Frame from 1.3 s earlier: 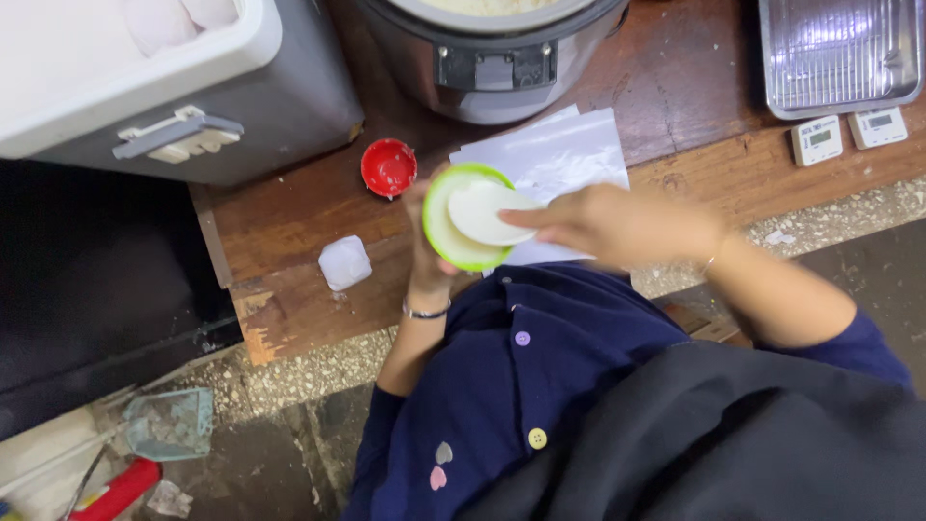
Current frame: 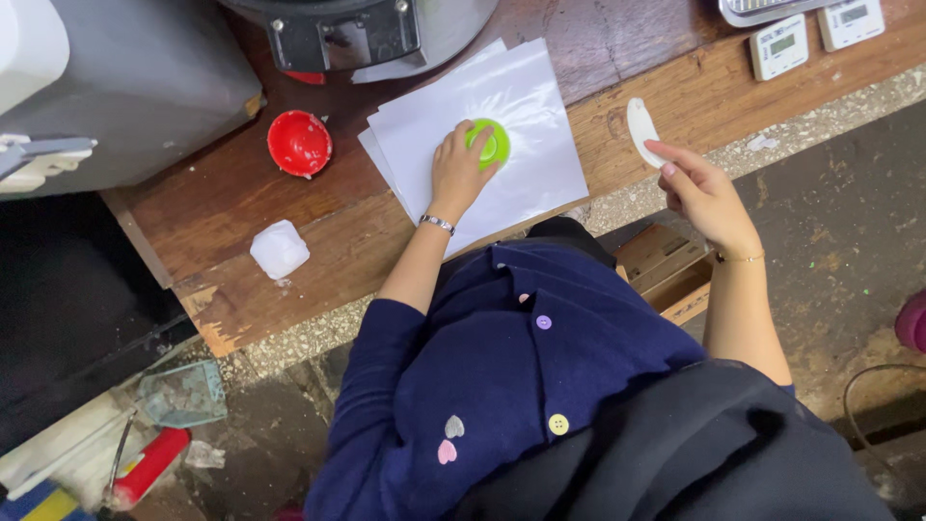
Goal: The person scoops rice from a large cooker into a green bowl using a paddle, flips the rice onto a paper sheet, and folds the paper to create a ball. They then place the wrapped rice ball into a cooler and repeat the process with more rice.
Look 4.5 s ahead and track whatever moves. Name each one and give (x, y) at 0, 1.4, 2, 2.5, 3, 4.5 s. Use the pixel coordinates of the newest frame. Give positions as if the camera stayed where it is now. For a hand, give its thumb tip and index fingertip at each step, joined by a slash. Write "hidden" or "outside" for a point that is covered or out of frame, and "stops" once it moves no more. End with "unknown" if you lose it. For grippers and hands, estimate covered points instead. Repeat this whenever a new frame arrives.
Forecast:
green bowl: (485, 143) (370, 206) (307, 222) stops
white rice paddle: (645, 136) (417, 178) (296, 225) stops
white wrapping paper sheet: (485, 151) (485, 151) (485, 151) (485, 151) (456, 164) (451, 168)
left hand: (498, 168)/(492, 126) (355, 202)/(373, 186) (331, 243)/(314, 240) (464, 251)/(461, 229) (462, 234)/(457, 235) (433, 234)/(426, 233)
right hand: (664, 168)/(647, 147) (467, 203)/(469, 180) (402, 233)/(392, 221) (610, 254)/(612, 251) (544, 225)/(540, 206) (555, 269)/(551, 260)

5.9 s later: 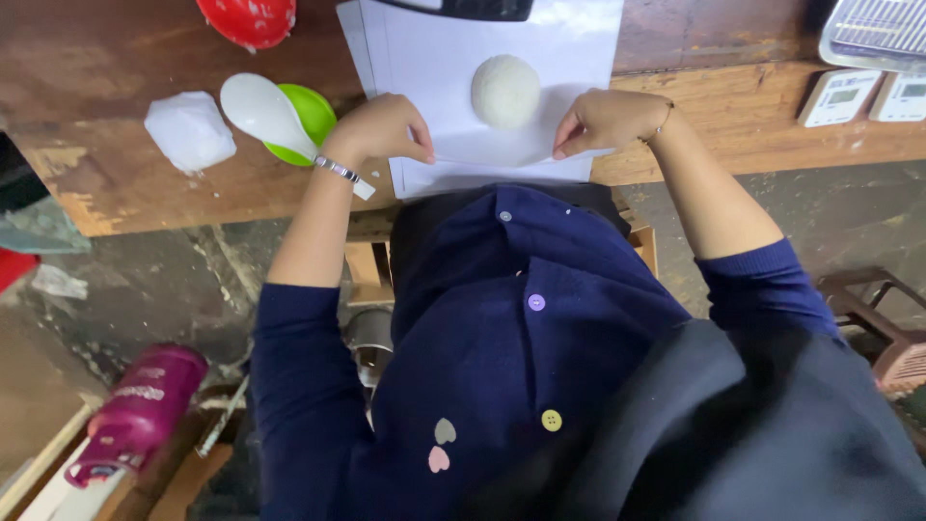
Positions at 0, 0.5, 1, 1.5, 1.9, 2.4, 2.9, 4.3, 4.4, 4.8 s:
white wrapping paper sheet: (499, 80) (508, 65) (518, 61) (522, 63) (516, 68) (508, 76) (495, 77) (507, 77) stops
left hand: (428, 160)/(423, 149) (462, 129)/(449, 120) (481, 111)/(478, 92) (505, 135)/(532, 106) (508, 142)/(534, 105) (508, 141)/(533, 104) (504, 130)/(535, 100) (504, 128)/(512, 117) (503, 130)/(513, 116) (509, 116)/(519, 88)
right hand: (561, 156)/(560, 151) (564, 116)/(572, 109) (562, 72)/(572, 74) (580, 35)/(588, 27) outside (601, 5)/outside (536, 8)/outside (540, 99)/(534, 90) (540, 91)/(538, 83) (548, 56)/(549, 51)

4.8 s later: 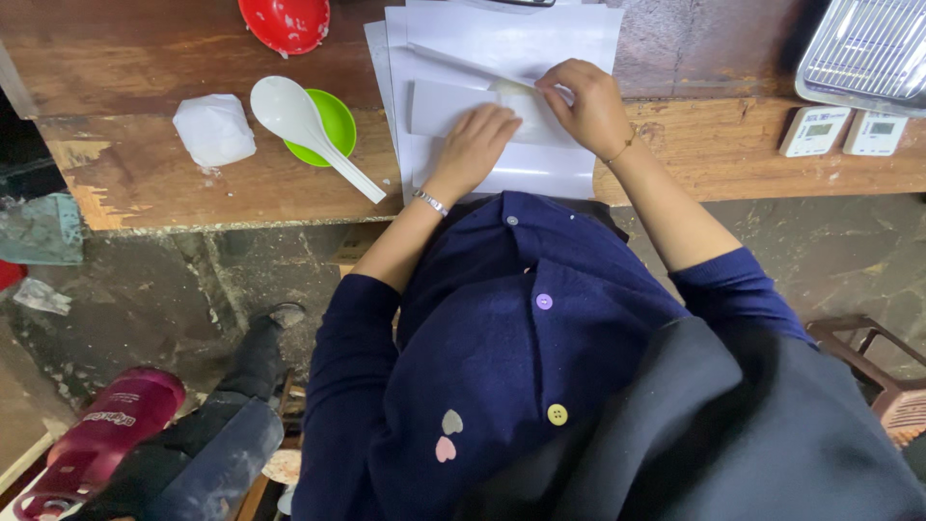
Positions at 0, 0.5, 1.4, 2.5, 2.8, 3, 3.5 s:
left hand: (506, 144)/(515, 119) (501, 100)/(489, 98) (507, 100)/(491, 96) (497, 167)/(522, 141) (510, 177)/(526, 129) (509, 162)/(521, 129) (502, 151)/(516, 131)
right hand: (542, 90)/(543, 86) (544, 88)/(546, 85) (539, 78)/(542, 73) (528, 106)/(531, 100) (527, 91)/(530, 86) (520, 118)/(517, 106) (530, 125)/(519, 117)

